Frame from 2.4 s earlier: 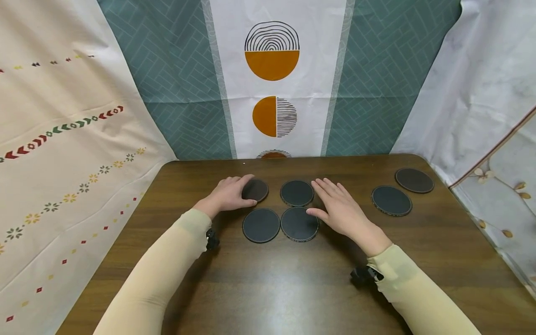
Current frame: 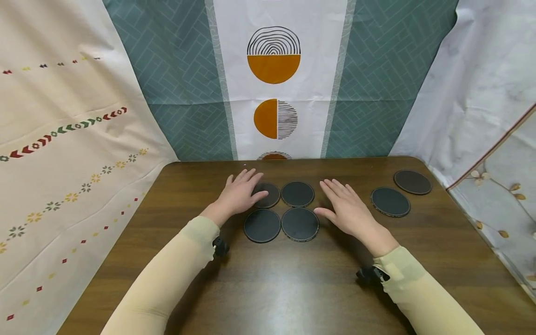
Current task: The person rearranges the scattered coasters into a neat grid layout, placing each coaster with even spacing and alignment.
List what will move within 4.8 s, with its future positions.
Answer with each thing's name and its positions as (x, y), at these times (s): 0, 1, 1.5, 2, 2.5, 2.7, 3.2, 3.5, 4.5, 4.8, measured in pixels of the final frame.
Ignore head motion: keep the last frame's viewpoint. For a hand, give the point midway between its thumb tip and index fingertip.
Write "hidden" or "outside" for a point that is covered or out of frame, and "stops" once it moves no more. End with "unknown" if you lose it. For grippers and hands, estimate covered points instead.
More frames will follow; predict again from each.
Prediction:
right hand: (316, 197) (343, 202) (356, 201) (371, 202) (383, 204) (387, 204) (392, 204) (391, 203) (390, 200) (388, 199)

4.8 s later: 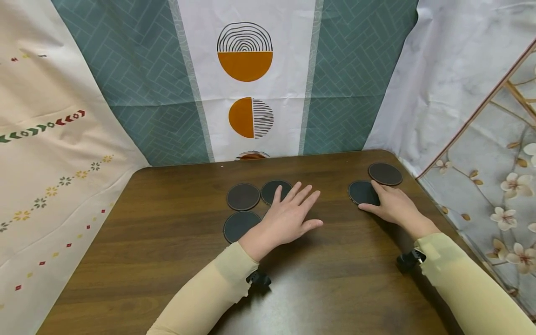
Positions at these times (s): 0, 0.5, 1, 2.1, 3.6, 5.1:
black round coaster: (366, 194) (363, 193) (347, 195) (322, 210) (320, 219) (320, 221)
right hand: (364, 193) (361, 193) (346, 194) (321, 209) (318, 221) (333, 204)

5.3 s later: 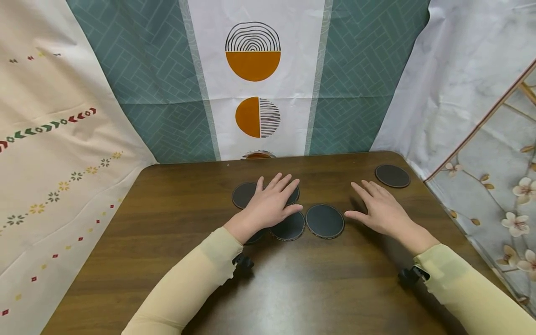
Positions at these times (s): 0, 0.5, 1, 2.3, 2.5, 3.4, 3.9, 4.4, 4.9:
dark brown round coaster: (392, 176) (392, 176) (392, 176) (392, 176) (392, 175) (391, 175) (391, 175) (385, 176) (378, 177)
right hand: (347, 199) (364, 188) (374, 181) (389, 175) (389, 174) (392, 173) (393, 174) (388, 175) (380, 175)

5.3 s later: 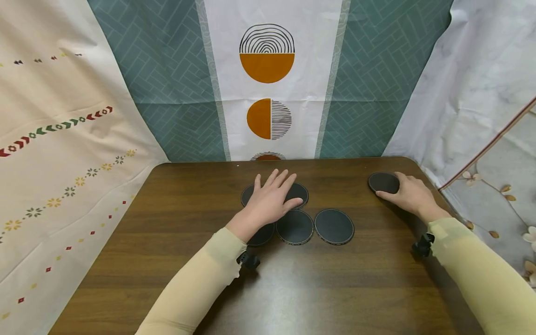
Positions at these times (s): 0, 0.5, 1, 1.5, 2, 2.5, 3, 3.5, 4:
dark brown round coaster: (384, 184) (377, 185) (368, 184) (356, 186) (342, 188) (331, 191) (326, 191) stops
right hand: (386, 182) (377, 182) (368, 183) (355, 184) (341, 187) (330, 190) (325, 189) stops

